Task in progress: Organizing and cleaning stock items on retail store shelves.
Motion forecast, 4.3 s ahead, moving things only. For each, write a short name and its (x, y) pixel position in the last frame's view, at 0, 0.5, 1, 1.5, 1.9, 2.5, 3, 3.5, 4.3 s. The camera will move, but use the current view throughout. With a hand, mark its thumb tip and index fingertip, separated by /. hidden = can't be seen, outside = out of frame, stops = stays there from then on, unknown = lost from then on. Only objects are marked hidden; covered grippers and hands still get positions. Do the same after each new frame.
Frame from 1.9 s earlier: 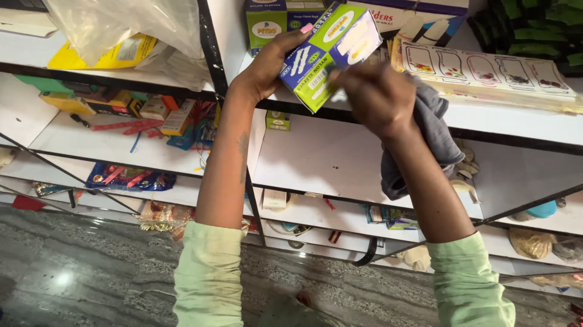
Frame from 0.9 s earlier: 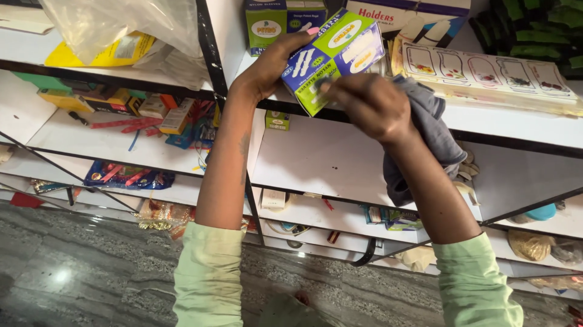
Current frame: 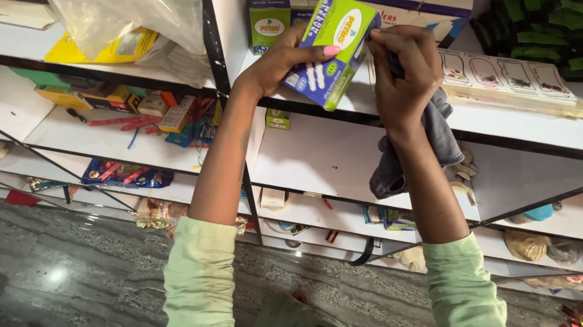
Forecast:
green and blue nylon sleeves box: (333, 53) (347, 51) (355, 59) (354, 57) (359, 55) (360, 45) (367, 47) (351, 50) (354, 52)
dark grey cloth: (419, 145) (408, 153) (414, 142) (415, 145) (411, 146) (413, 146) (411, 147) (413, 145) (420, 142)
left hand: (331, 57)/(335, 32) (324, 64)/(341, 20) (339, 66)/(347, 30) (333, 63)/(345, 32) (331, 68)/(341, 29) (343, 72)/(336, 16) (344, 68)/(338, 27) (327, 70)/(339, 10) (341, 67)/(336, 29)
right hand: (372, 42)/(379, 35) (373, 39)/(376, 25) (364, 67)/(363, 68) (374, 57)/(381, 53) (396, 50)/(401, 42) (393, 50)/(400, 40) (423, 35)/(428, 30) (376, 56)/(381, 36) (372, 60)/(361, 48)

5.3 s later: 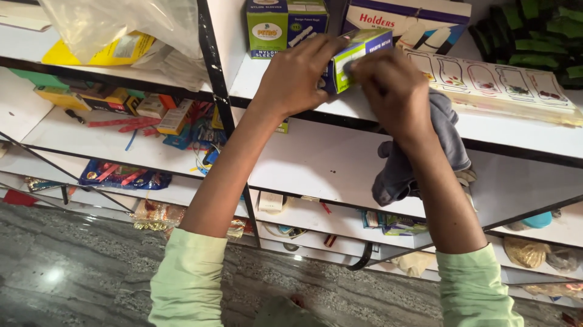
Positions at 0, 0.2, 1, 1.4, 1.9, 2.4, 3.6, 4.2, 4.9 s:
green and blue nylon sleeves box: (355, 58) (355, 61) (356, 60) (348, 52) (344, 47) (334, 54) (333, 40) (333, 43) (337, 33)
dark grey cloth: (417, 153) (412, 154) (411, 156) (411, 155) (413, 149) (414, 141) (409, 147) (408, 148) (403, 155)
left hand: (323, 88)/(343, 37) (331, 85)/(341, 38) (337, 86)/(344, 41) (338, 70)/(328, 5) (331, 87)/(327, 11) (329, 93)/(319, 22) (323, 74)/(302, 10) (323, 80)/(304, 10) (334, 65)/outside
right hand: (361, 76)/(359, 68) (377, 60)/(384, 50) (388, 52)/(392, 42) (391, 50)/(393, 45) (359, 59)/(360, 49) (336, 62)/(325, 51) (374, 48)/(374, 35) (363, 42)/(368, 30) (374, 58)/(383, 5)

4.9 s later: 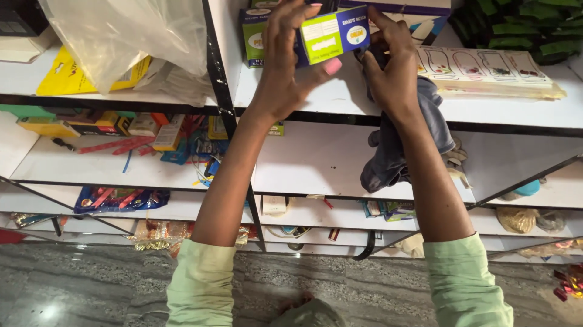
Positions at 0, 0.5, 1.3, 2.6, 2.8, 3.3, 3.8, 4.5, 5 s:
green and blue nylon sleeves box: (334, 35) (331, 46) (330, 54) (329, 40) (329, 38) (331, 39) (341, 192) (311, 176) hidden
dark grey cloth: (403, 141) (400, 143) (389, 139) (395, 140) (399, 139) (393, 140) (379, 235) (299, 278) (299, 273)
left hand: (335, 65)/(313, 8) (327, 88)/(299, 18) (300, 81)/(321, 21) (312, 71)/(309, 27) (314, 69)/(305, 26) (320, 67)/(295, 23) (322, 219)/(304, 184) (305, 285)/(303, 272) (304, 283)/(299, 267)
right hand: (367, 56)/(373, 8) (376, 45)/(386, 25) (339, 47)/(334, 37) (354, 40)/(361, 35) (334, 61)/(340, 62) (389, 37)/(370, 27) (383, 211)/(385, 179) (333, 169)/(323, 172) (272, 122)/(266, 130)

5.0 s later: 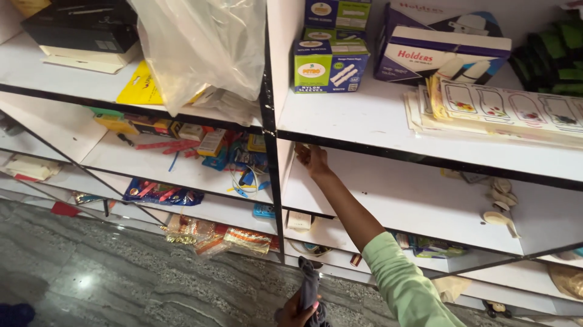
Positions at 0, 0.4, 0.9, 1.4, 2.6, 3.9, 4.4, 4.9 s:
dark grey cloth: (312, 292) (307, 287) (309, 284) (343, 295) (369, 320) stops
Holders carton: (442, 58) (442, 58) (442, 58) (442, 58) (442, 58) (452, 54) (451, 65) (449, 79)
right hand: (308, 136)/(301, 143) (296, 166)/(310, 143) (313, 220)/(306, 212) (345, 302)/(339, 291) (409, 301)/(384, 284) (407, 308)/(388, 294) (405, 305)/(387, 291) (404, 302)/(387, 289)

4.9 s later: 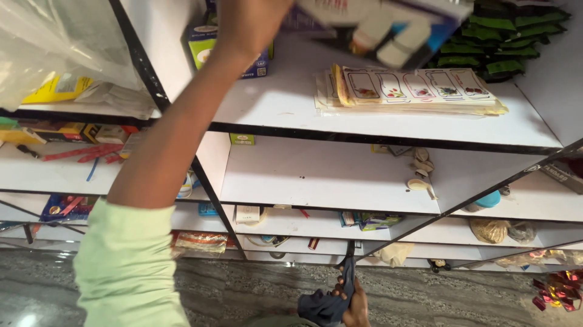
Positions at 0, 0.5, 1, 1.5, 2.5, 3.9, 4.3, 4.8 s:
dark grey cloth: (330, 298) (327, 302) (326, 301) (353, 241) (381, 195) (282, 182) (276, 181) (308, 177)
Holders carton: (334, 64) (324, 84) (327, 83) (333, 86) (342, 97) (314, 82) (312, 83) (306, 82)
right hand: (356, 277)/(340, 268) (352, 278)/(334, 271) (352, 271)/(335, 266) (394, 212)/(375, 205) (404, 132)/(426, 125) (300, 123)/(296, 118) (287, 131)/(283, 127) (327, 129)/(322, 122)

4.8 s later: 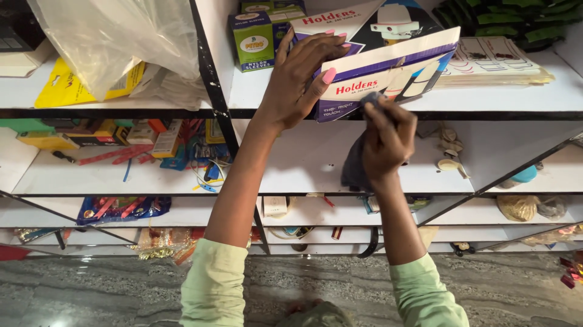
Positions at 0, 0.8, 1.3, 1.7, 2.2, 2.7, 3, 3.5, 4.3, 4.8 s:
dark grey cloth: (359, 159) (352, 163) (344, 164) (358, 166) (368, 165) (390, 162) (391, 163) (408, 169) (385, 196) (357, 234)
Holders carton: (375, 58) (375, 59) (372, 59) (372, 58) (371, 59) (370, 61) (375, 55) (375, 58) (365, 81) (330, 128)
left hand: (333, 73)/(345, 49) (331, 72)/(343, 47) (331, 72)/(343, 47) (329, 72)/(343, 47) (328, 73)/(341, 49) (334, 86)/(349, 70) (343, 114)/(361, 93) (353, 138)/(356, 94) (352, 150)/(327, 125) (300, 177)/(302, 172)
right hand: (376, 111)/(373, 103) (385, 90)/(389, 80) (381, 96)/(386, 85) (395, 104)/(395, 93) (409, 97)/(418, 87) (414, 101)/(457, 62) (420, 101)/(473, 65) (428, 100)/(460, 90) (412, 150)/(430, 146) (379, 194)/(396, 195)

